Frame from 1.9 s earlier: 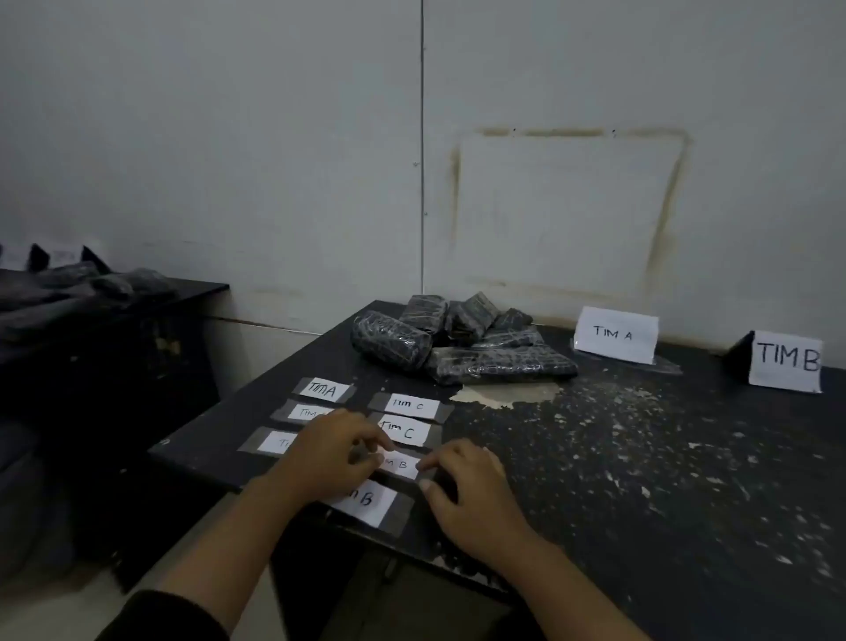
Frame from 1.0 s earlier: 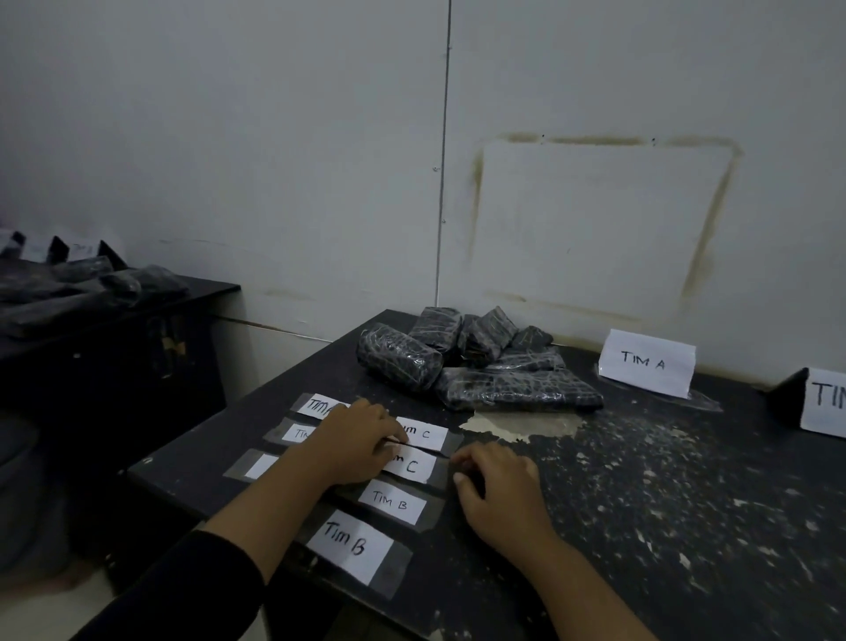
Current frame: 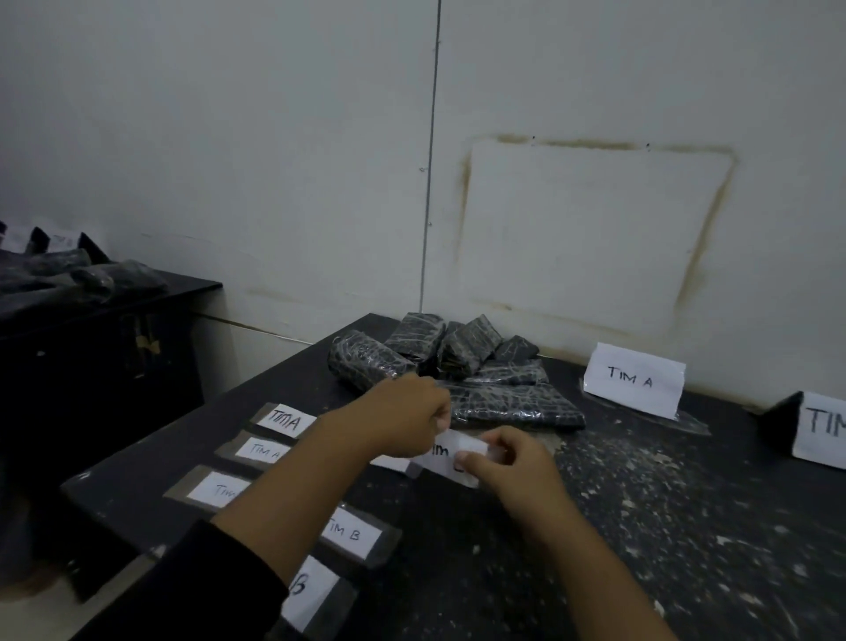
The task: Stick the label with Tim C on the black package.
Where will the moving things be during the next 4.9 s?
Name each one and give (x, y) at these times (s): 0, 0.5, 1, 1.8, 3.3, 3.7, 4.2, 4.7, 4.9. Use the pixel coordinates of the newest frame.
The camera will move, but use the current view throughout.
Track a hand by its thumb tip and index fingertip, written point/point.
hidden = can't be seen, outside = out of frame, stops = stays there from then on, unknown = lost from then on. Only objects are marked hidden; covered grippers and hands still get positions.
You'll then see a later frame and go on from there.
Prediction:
white Tim C label: (449, 457) (604, 430) (594, 423) (587, 454) stops
long flat black wrapped package: (502, 406) (495, 404) (498, 392) (560, 452) (564, 456) stops
left hand: (438, 417)/(441, 422) (460, 393)/(424, 387) (484, 399)/(427, 367) (515, 441)/(504, 397) (549, 445)/(501, 403) (571, 428)/(501, 401) (554, 429)/(499, 402) (570, 442)/(507, 399) (578, 462)/(507, 393)
right hand: (452, 454)/(470, 451) (609, 441)/(607, 446) (608, 434)/(611, 434) (601, 453)/(615, 463) (606, 452)/(654, 419) (604, 441)/(654, 422) (620, 442)/(654, 420) (618, 451)/(660, 415) (598, 469)/(663, 414)

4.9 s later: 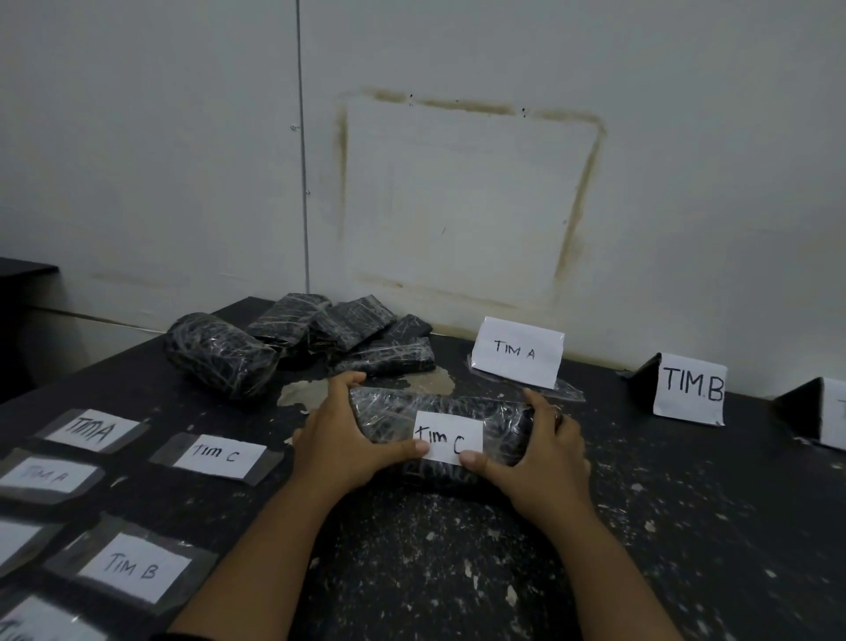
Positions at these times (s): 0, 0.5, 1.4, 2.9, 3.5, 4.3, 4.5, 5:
left hand: (435, 445)/(368, 374) (423, 430)/(371, 383) (425, 409)/(367, 384) (422, 441)/(365, 379) (406, 408)/(363, 382) (423, 409)/(366, 387) (411, 403)/(364, 388) (411, 401)/(364, 388)
right hand: (459, 450)/(528, 385) (474, 426)/(519, 391) (473, 423)/(517, 398) (461, 447)/(533, 385) (490, 434)/(519, 393) (494, 408)/(519, 402) (503, 408)/(528, 399) (450, 414)/(521, 391)

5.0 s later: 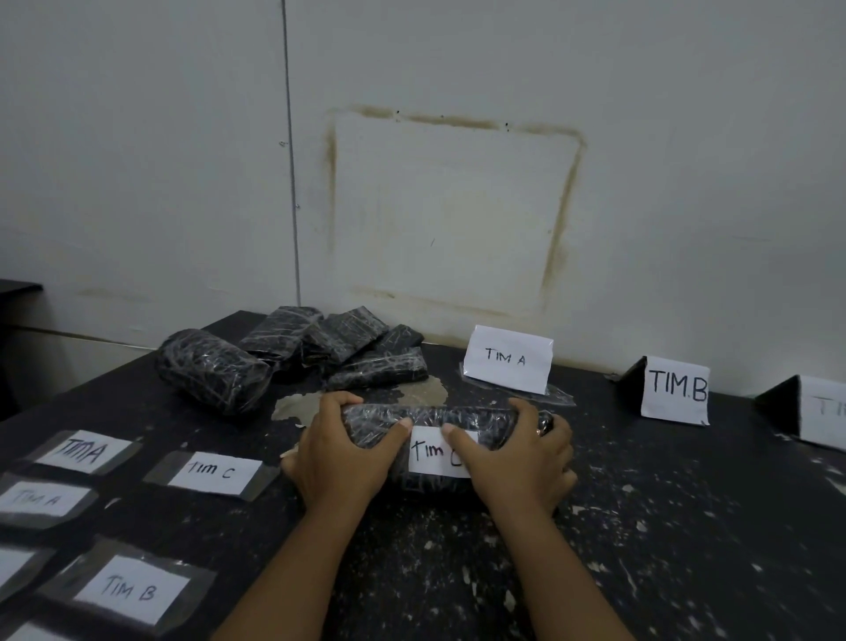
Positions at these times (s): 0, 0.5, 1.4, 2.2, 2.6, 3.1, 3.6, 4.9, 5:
white Tim C label: (443, 451) (444, 449) (445, 453) (446, 452) (446, 453) (447, 453) (446, 454) (490, 446) (490, 445)
long flat black wrapped package: (440, 451) (441, 450) (442, 452) (443, 452) (443, 453) (442, 453) (442, 453) (485, 457) (485, 457)
left hand: (407, 412)/(360, 400) (395, 408)/(358, 396) (415, 434)/(360, 395) (426, 445)/(363, 396) (408, 454)/(364, 397) (405, 429)/(364, 396) (394, 419)/(364, 399) (415, 433)/(386, 376) (411, 428)/(381, 373)
right hand: (445, 423)/(514, 398) (497, 420)/(509, 398) (475, 454)/(503, 401) (484, 444)/(506, 407) (469, 470)/(507, 403) (490, 458)/(505, 407) (499, 429)/(506, 407) (528, 433)/(538, 412) (517, 433)/(522, 413)

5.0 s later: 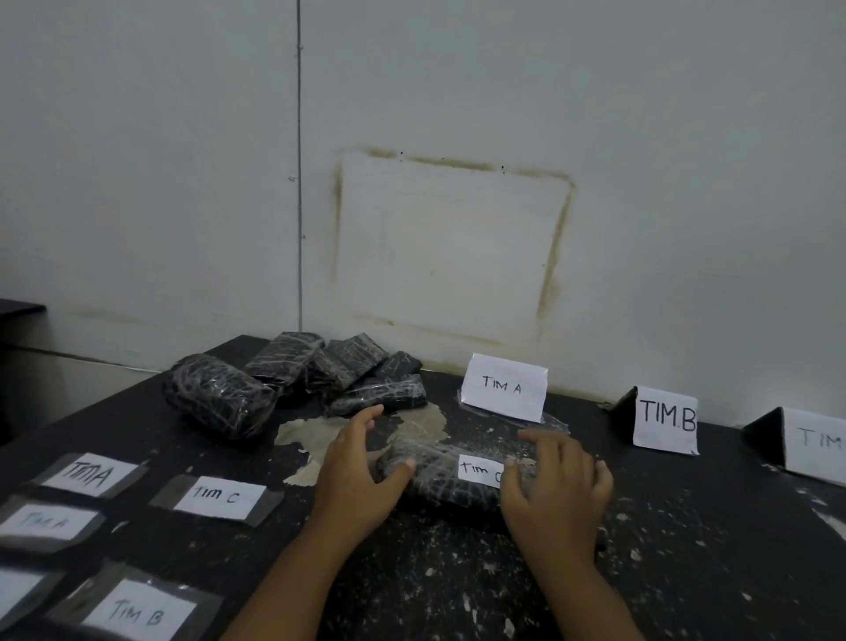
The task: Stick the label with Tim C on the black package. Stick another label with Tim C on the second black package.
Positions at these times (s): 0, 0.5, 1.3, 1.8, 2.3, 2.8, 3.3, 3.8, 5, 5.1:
white Tim C label: (219, 498) (219, 498) (206, 500) (200, 462) (294, 499) (308, 468) (312, 462) (323, 449) (497, 504) (495, 508)
short thick black wrapped package: (219, 395) (219, 395) (219, 395) (219, 395) (219, 395) (223, 396) (224, 409) (247, 441) (480, 489) (479, 493)
left hand: (412, 455)/(384, 400) (295, 425)/(303, 402) (235, 465)/(242, 467) (215, 440)/(219, 448) (305, 460)/(314, 459) (198, 431)/(226, 348) (180, 403)/(211, 371) (240, 425)/(217, 408) (402, 426)/(433, 432) (393, 424)/(432, 439)
right hand: (514, 461)/(518, 441) (384, 487)/(374, 484) (306, 502)/(298, 498) (264, 499)/(290, 470) (306, 492)/(333, 437) (331, 488)/(340, 459) (337, 480)/(345, 457) (351, 468)/(361, 448) (524, 515)/(546, 440) (524, 512)/(550, 436)

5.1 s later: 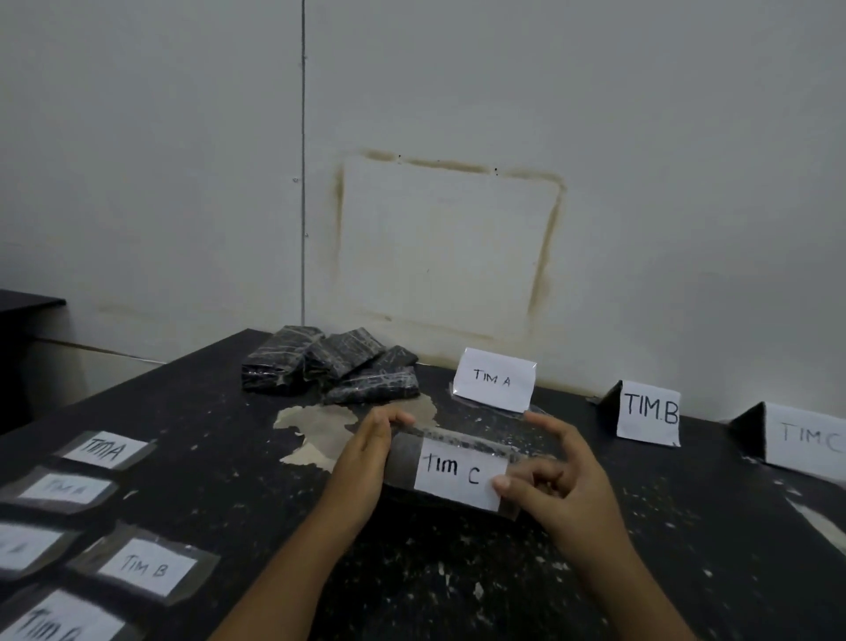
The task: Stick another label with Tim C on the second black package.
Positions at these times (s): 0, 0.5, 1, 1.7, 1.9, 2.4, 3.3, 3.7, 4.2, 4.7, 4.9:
white Tim C label: (460, 474) (461, 481) (464, 482) (460, 462) (461, 463) (465, 472) (451, 462) (442, 454) (449, 453) (475, 466) (479, 473)
short thick black wrapped package: (456, 469) (460, 473) (463, 473) (455, 459) (457, 459) (463, 465) (450, 459) (443, 456) (446, 450) (472, 459) (474, 464)
left hand: (377, 404)/(414, 420) (433, 439)/(427, 435) (440, 457)/(428, 436) (429, 447)/(421, 428) (431, 451)/(424, 427) (434, 454)/(427, 430) (420, 445)/(415, 426) (408, 434)/(411, 426) (415, 437)/(411, 425) (433, 447)/(428, 424) (437, 450)/(431, 426)
right hand: (492, 484)/(519, 417) (493, 490)/(514, 425) (492, 482)/(510, 426) (507, 454)/(511, 437) (515, 451)/(510, 456) (498, 452)/(519, 468) (474, 473)/(502, 461) (487, 473)/(492, 452) (520, 448)/(493, 431) (519, 433)/(518, 463) (547, 433)/(531, 470)

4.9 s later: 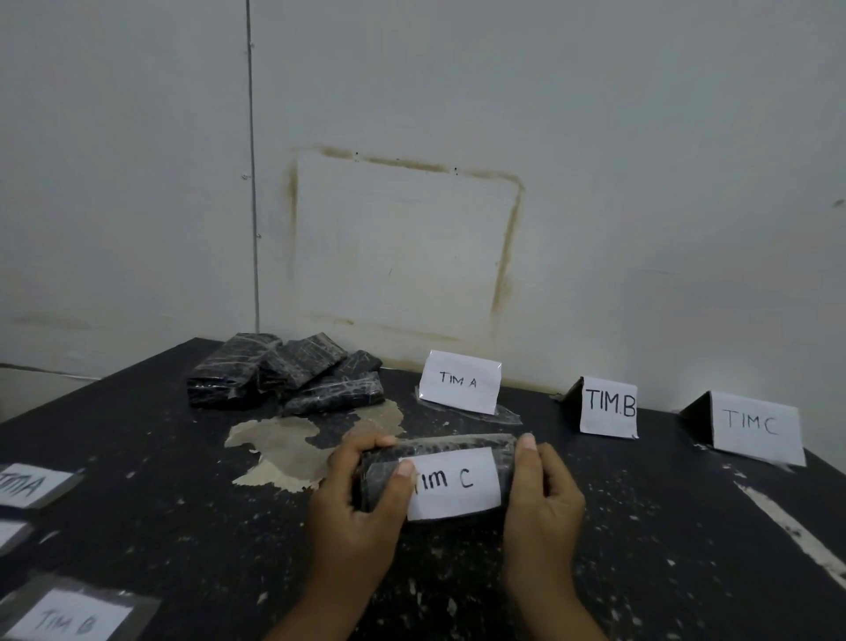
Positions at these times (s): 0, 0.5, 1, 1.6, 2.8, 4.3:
white Tim C label: (449, 484) (441, 482) (438, 477) (442, 468) (427, 478) (434, 486)
left hand: (404, 464)/(397, 438) (399, 461)/(396, 440) (427, 486)/(403, 440) (390, 482)/(391, 408) (368, 427)/(383, 412) (385, 505)/(386, 438)
right hand: (517, 437)/(502, 477) (498, 441)/(499, 477) (442, 479)/(488, 467) (474, 464)/(500, 471) (455, 470)/(487, 476) (455, 490)/(495, 482)

